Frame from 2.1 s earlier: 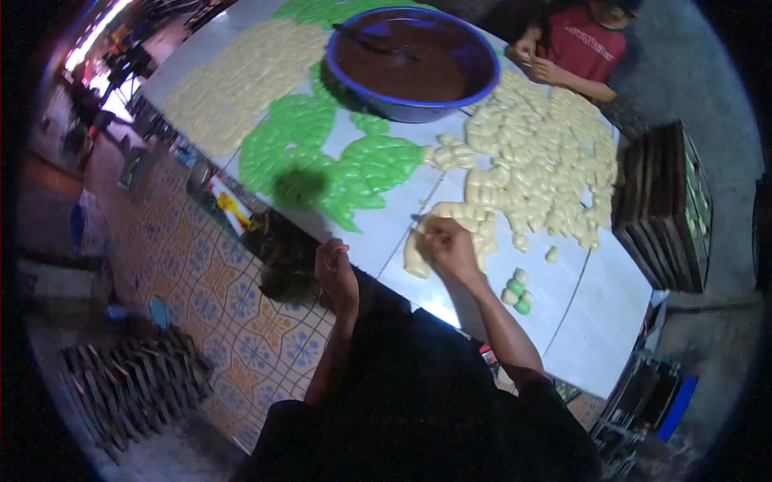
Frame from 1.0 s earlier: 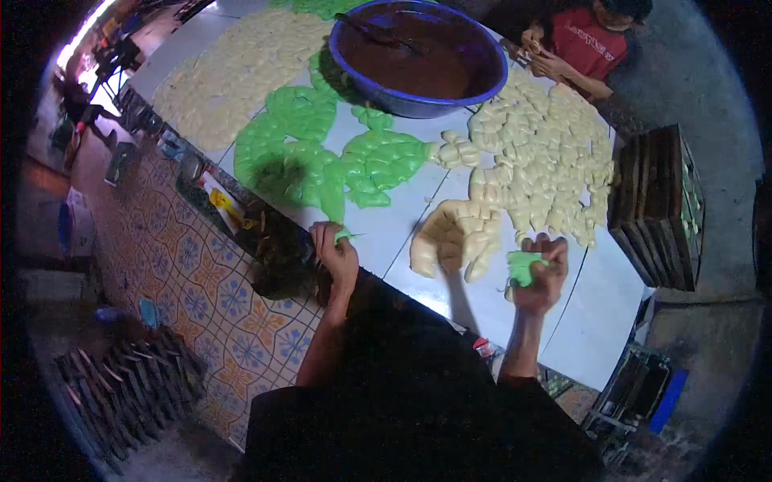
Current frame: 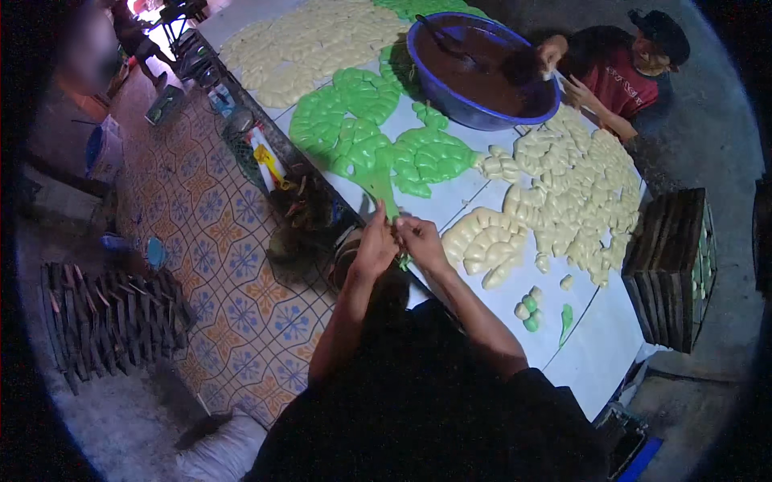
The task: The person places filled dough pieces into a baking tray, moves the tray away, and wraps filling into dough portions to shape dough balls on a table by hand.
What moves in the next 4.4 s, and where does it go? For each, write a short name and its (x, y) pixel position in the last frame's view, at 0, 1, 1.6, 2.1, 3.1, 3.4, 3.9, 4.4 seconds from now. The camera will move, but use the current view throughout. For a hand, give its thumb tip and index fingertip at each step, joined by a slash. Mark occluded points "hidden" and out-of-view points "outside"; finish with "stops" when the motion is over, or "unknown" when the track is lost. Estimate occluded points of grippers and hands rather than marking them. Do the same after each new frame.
green dough piece: (402, 251) (553, 361) (544, 340) stops
green dough piece: hidden hidden (413, 184) (455, 228) (576, 341) stops
green dough piece: hidden hidden hidden hidden hidden hidden (374, 188) (512, 281)
left hand: (381, 206)/(398, 209) (372, 213)/(374, 207) (385, 184)/(392, 156) (386, 189)/(401, 156) (353, 222)/(355, 207) (343, 211)/(345, 199) (356, 179)/(359, 168) (428, 212)/(425, 188)
right hand: (399, 219)/(396, 229) (548, 353)/(552, 353) (438, 209)/(449, 197) (455, 236)/(461, 226) (532, 334)/(542, 326) (501, 282)/(502, 263) (377, 201)/(373, 177) (544, 280)/(508, 266)

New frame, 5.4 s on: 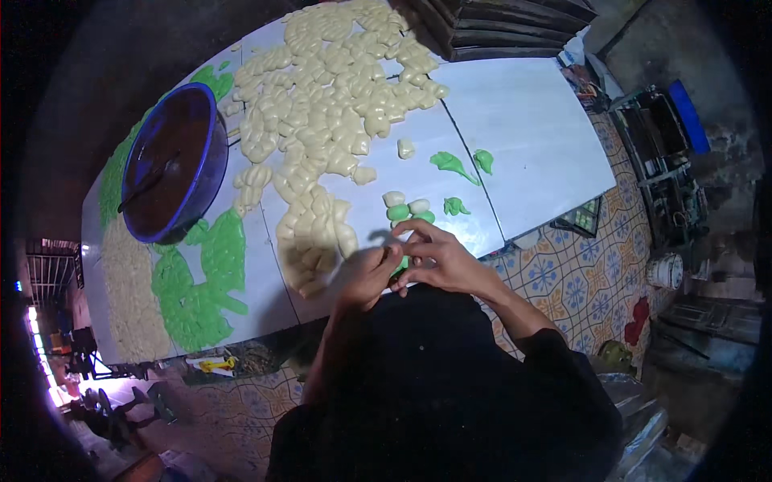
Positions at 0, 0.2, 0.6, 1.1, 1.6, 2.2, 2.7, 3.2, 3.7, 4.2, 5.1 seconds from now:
green dough piece: (455, 207) (455, 207) (452, 206) (457, 208) (463, 204) (463, 204) (455, 212) (499, 189) stops
green dough piece: (402, 264) (405, 271) (369, 246) (421, 234) (441, 239) (450, 247) (384, 245) (380, 238) (339, 227) (274, 205) (280, 191)
left hand: (394, 239)/(411, 252) (399, 235)/(420, 261) (358, 220)/(380, 214) (416, 221)/(419, 208) (448, 223)/(446, 206) (457, 244)/(452, 247) (372, 223)/(382, 215) (336, 227)/(368, 201) (341, 233)/(324, 210) (221, 242)/(250, 200) (249, 195)/(271, 185)
right hand: (405, 269)/(395, 250) (410, 259)/(405, 247) (456, 219)/(454, 209) (468, 202)/(471, 184) (448, 234)/(441, 218) (458, 237)/(456, 228) (460, 209)/(458, 200) (520, 177)/(531, 158) (345, 223)/(331, 207) (270, 233)/(259, 199) (293, 196)/(287, 187)

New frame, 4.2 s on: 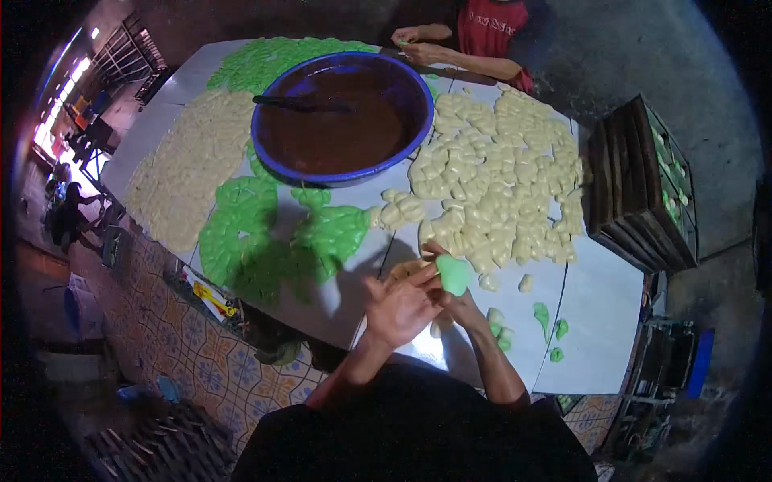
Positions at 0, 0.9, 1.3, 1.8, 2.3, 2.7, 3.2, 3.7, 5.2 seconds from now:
green dough piece: (452, 274) (443, 252) (479, 316) (492, 349) (510, 322) stops
cream dough piece: (526, 283) (526, 283) (526, 283) (526, 283) (525, 284) (479, 315) (443, 302) (435, 263) (482, 346)
left hand: (384, 261)/(434, 250) (425, 237)/(434, 236) (471, 311)/(472, 312) (479, 351)/(492, 321) (444, 325)/(442, 309) (460, 317)/(461, 298) (431, 297)/(426, 283) (371, 251)/(422, 247) (479, 332)/(473, 331)
right hand: (438, 296)/(428, 247) (450, 265)/(449, 252) (481, 321)/(485, 308) (498, 347)/(492, 330) (522, 301)/(520, 288) (487, 314)/(485, 300) (441, 300)/(440, 286) (420, 276)/(416, 241) (485, 344)/(485, 334)

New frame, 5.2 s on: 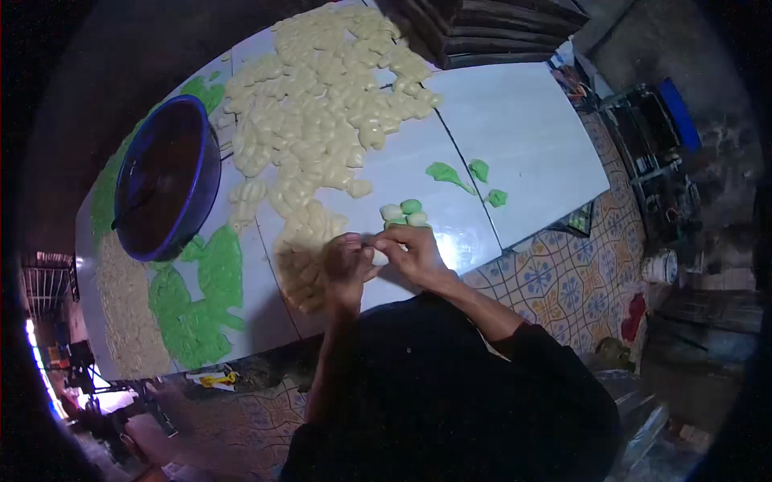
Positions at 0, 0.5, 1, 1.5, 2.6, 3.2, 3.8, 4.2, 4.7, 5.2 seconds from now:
green dough piece: (443, 174) (443, 174) (450, 182) (360, 254) (250, 220) (193, 189) (308, 252) (394, 276) (431, 211) (433, 212)
cream dough piece: (378, 255) (440, 222) stops
left hand: (365, 245)/(366, 246) (381, 247)/(372, 239) (363, 269)/(361, 264) (336, 235)/(367, 218) (201, 270)/(242, 213) (176, 169)/(209, 179) (305, 255)/(308, 243) (386, 273)/(357, 239) (344, 276)/(335, 264) (348, 280)/(348, 273)
right hand: (376, 253)/(372, 243) (441, 229)/(438, 193) (463, 196)/(448, 186) (385, 272)/(367, 252) (264, 228)/(258, 204) (266, 224)/(264, 189) (315, 247)/(306, 232) (392, 262)/(379, 247) (449, 207)/(434, 195) (412, 176)/(405, 159)

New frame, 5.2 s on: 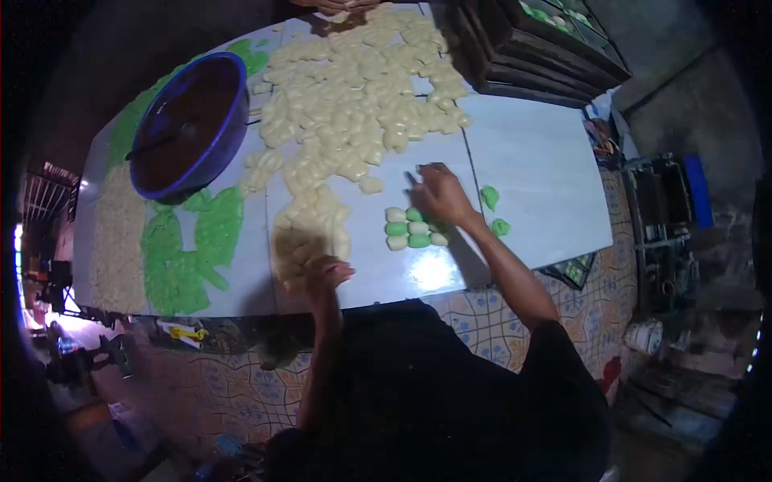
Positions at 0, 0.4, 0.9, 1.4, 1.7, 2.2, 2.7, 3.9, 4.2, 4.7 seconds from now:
cluster of green and cream dough balls: (414, 229) (414, 229) (414, 229) (414, 229) (414, 229) (414, 229) (414, 229) (417, 227) (410, 213) (563, 167)
cream dough piece: (372, 184) (332, 255) (291, 247) (268, 213) (210, 128) (268, 171) (329, 215) hidden hidden hidden
left hand: (340, 267)/(342, 261) (311, 273)/(325, 266) (282, 242)/(279, 217) (237, 219)/(266, 200) (199, 115)/(219, 120) (216, 149)/(271, 152) (326, 213)/(332, 213) (387, 215)/(376, 197) (370, 189)/(374, 183) (440, 163)/(442, 163)
right hand: (427, 186)/(425, 168) (337, 261)/(334, 246) (293, 242)/(286, 227) (265, 233)/(258, 193) (276, 188)/(284, 154) (290, 173)/(287, 169) (332, 218)/(327, 199) (414, 248)/(402, 218) (408, 211)/(399, 200) (567, 150)/(544, 132)

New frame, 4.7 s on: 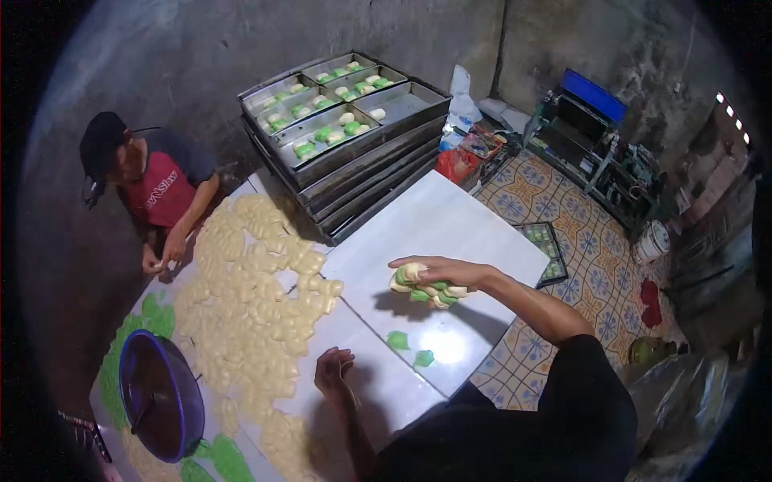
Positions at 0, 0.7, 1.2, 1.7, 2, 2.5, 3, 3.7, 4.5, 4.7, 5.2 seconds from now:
cluster of green and cream dough balls: (425, 288) (351, 387) stops
green dough piece: (423, 358) (423, 358) (344, 423) (277, 467) (176, 403) (223, 425) (304, 449) (362, 434) (353, 443) hidden hidden
cream dough piece: hidden hidden hidden hidden hidden hidden hidden hidden (370, 453) (327, 457) (262, 450)
left hand: (330, 354)/(335, 347) (320, 460)/(318, 454) (338, 438)/(322, 427) (266, 463)/(266, 448) (157, 404)/(175, 388) (178, 421)/(216, 406) (300, 454)/(297, 444) (330, 465)/(314, 456) (335, 451)/(316, 434) (325, 459)/(314, 445) (222, 477)/(239, 442)
right hand: (415, 274)/(390, 264) (368, 383)/(345, 367) (350, 420)/(339, 408) (268, 477)/(255, 455) (242, 451)/(234, 414) (246, 426)/(242, 418) (305, 448)/(295, 440) (371, 432)/(353, 430) (373, 463)/(360, 451) (326, 455)/(315, 444) (271, 470)/(256, 439)

